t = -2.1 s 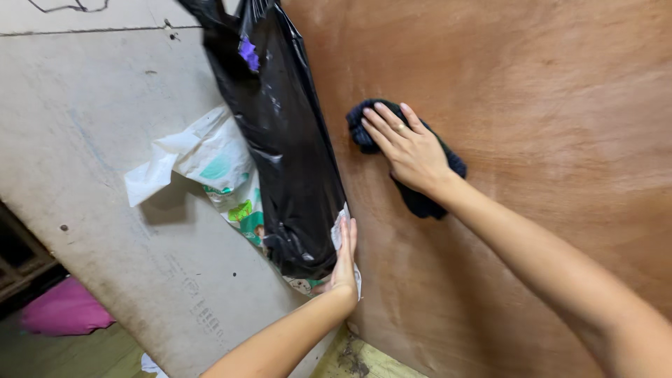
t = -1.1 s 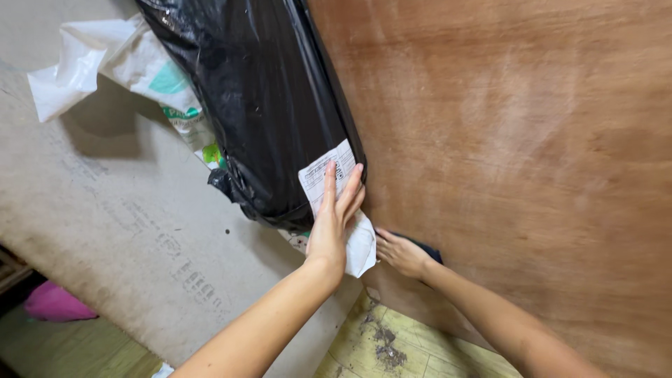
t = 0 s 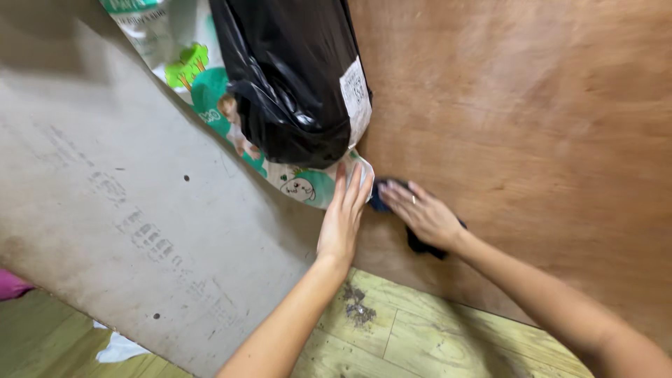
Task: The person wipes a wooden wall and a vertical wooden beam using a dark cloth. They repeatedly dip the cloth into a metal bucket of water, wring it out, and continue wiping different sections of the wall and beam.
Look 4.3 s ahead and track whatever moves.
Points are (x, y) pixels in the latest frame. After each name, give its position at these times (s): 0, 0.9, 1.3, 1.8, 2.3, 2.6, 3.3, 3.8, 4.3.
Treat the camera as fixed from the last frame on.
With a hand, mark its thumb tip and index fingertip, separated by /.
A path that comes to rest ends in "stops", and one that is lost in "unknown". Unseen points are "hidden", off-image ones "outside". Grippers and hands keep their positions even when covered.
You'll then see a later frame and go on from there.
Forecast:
dark blue-green cloth: (415, 218) (418, 213) (440, 259) (473, 272) (497, 277) (510, 167) (462, 266) (473, 278) (608, 302)
white and green diaper bag: (231, 121) (272, 151) stops
left hand: (343, 222)/(370, 180) (352, 308)/(353, 287) (363, 304)/(365, 291) (366, 305)/(372, 295) (370, 286)/(378, 285) (395, 264)/(399, 266) (396, 288)/(397, 290) (399, 296)/(399, 299) (469, 300)/(474, 297)
right hand: (409, 218)/(387, 194) (408, 219)/(390, 204) (428, 273)/(407, 261) (462, 280)/(439, 268) (494, 277)/(464, 268) (515, 174)/(490, 152) (459, 278)/(436, 258) (467, 286)/(450, 272) (601, 321)/(573, 300)

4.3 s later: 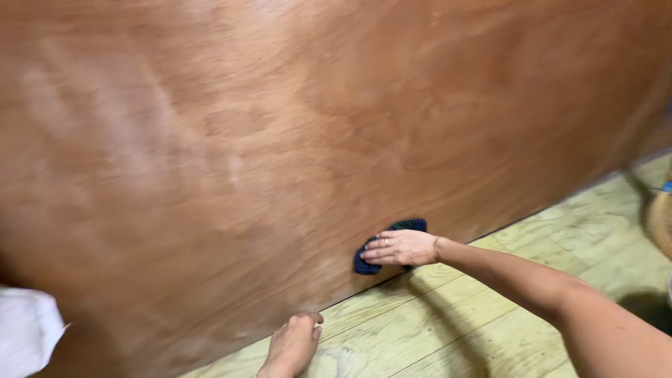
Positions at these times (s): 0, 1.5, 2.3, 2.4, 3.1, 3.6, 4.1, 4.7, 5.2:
dark blue-green cloth: (386, 246) outside (560, 325) (528, 324) (464, 365) outside (437, 377) (440, 371) (443, 372)
black bucket: hidden outside (583, 321) (554, 323) (526, 362) stops
left hand: (318, 329)/(319, 321) outside/(654, 307) (515, 307)/(504, 294) (484, 312)/(477, 301) (461, 349)/(449, 343) (409, 360)/(422, 364) (411, 353)/(424, 358) (412, 351)/(423, 360) (411, 357)/(417, 366)
right hand: (392, 261)/(372, 260) outside (553, 302)/(558, 306) (516, 303)/(530, 307) (461, 348)/(464, 348) (444, 346)/(449, 364) (437, 360)/(436, 354) (438, 346)/(441, 352) (447, 334)/(452, 346)

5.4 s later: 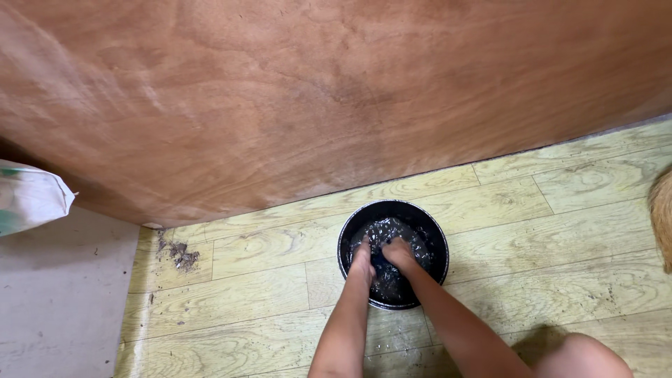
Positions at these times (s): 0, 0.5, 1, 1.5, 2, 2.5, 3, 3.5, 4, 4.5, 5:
dark blue-green cloth: (378, 258) (401, 249) (397, 247) (394, 245) (391, 243) (261, 288) outside outside outside (176, 306) hidden
left hand: (365, 232)/(371, 242) (413, 219)/(405, 229) (406, 218)/(406, 237) (383, 238)/(390, 248) (395, 231)/(379, 225) (254, 274)/(226, 255) outside outside outside outside/(93, 364) unknown
right hand: (381, 242)/(392, 244) (389, 262)/(383, 257) (387, 264)/(396, 260) (415, 282)/(417, 280) (400, 277)/(395, 242) (251, 307)/(248, 302) outside outside outside (142, 328)/(179, 301) unknown

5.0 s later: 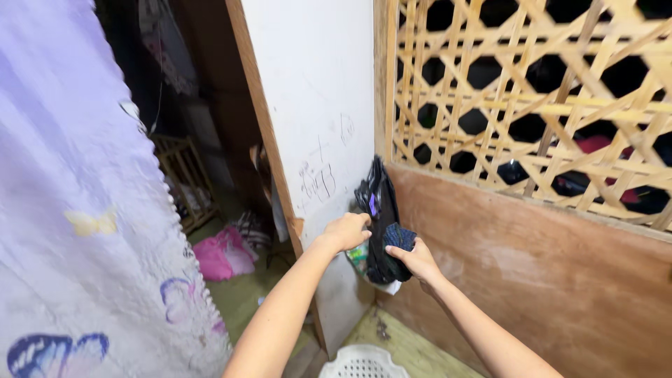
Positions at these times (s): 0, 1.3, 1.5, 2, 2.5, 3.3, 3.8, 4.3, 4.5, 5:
dark blue-green cloth: (399, 242) (399, 165) (412, 152) (399, 85) outside outside outside outside outside outside
left hand: (369, 235)/(367, 224) (323, 124)/(321, 106) (317, 112)/(313, 95) outside outside outside outside outside outside outside
right hand: (388, 247)/(396, 239) (392, 142)/(395, 143) (401, 125)/(403, 130) (381, 44)/(386, 59) outside outside outside outside outside outside

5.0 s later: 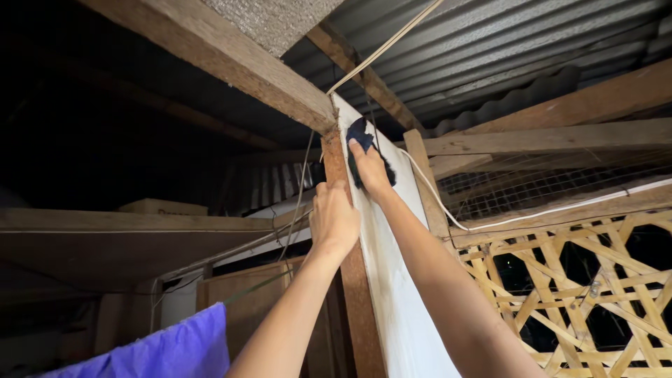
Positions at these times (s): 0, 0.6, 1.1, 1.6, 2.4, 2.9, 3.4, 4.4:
dark blue-green cloth: (368, 153) (329, 129) (317, 151) (307, 150) (320, 215) (304, 213) outside outside
left hand: (347, 203)/(345, 188) (345, 257)/(354, 239) (330, 301)/(343, 300) (327, 309)/(333, 318) (309, 334)/(318, 333) (302, 349)/(315, 345) (297, 364)/(310, 359) outside
right hand: (354, 142)/(355, 144) (324, 147)/(325, 133) (334, 168)/(317, 158) (319, 173)/(319, 160) (334, 231)/(320, 219) (337, 246)/(311, 223) outside outside

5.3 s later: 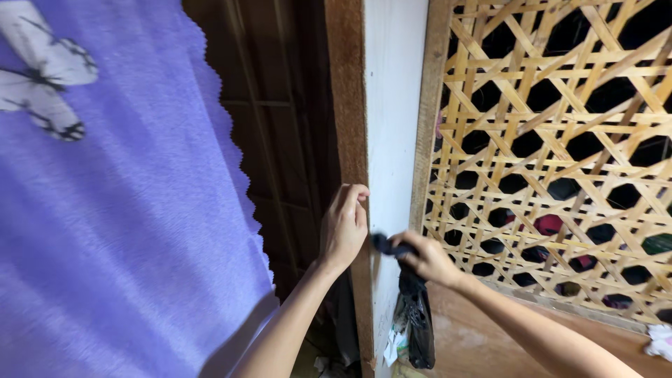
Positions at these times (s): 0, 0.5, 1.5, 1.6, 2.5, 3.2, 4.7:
dark blue-green cloth: (397, 252) (441, 250) (489, 235) (491, 239) (457, 189) (420, 73) outside
left hand: (356, 202)/(364, 193) (422, 214)/(432, 213) (481, 215)/(471, 209) (473, 215)/(464, 217) (461, 170)/(464, 168) outside outside
right hand: (403, 255)/(396, 246) (451, 240)/(448, 236) (530, 219)/(527, 216) (528, 216)/(528, 214) (488, 183)/(487, 173) outside outside

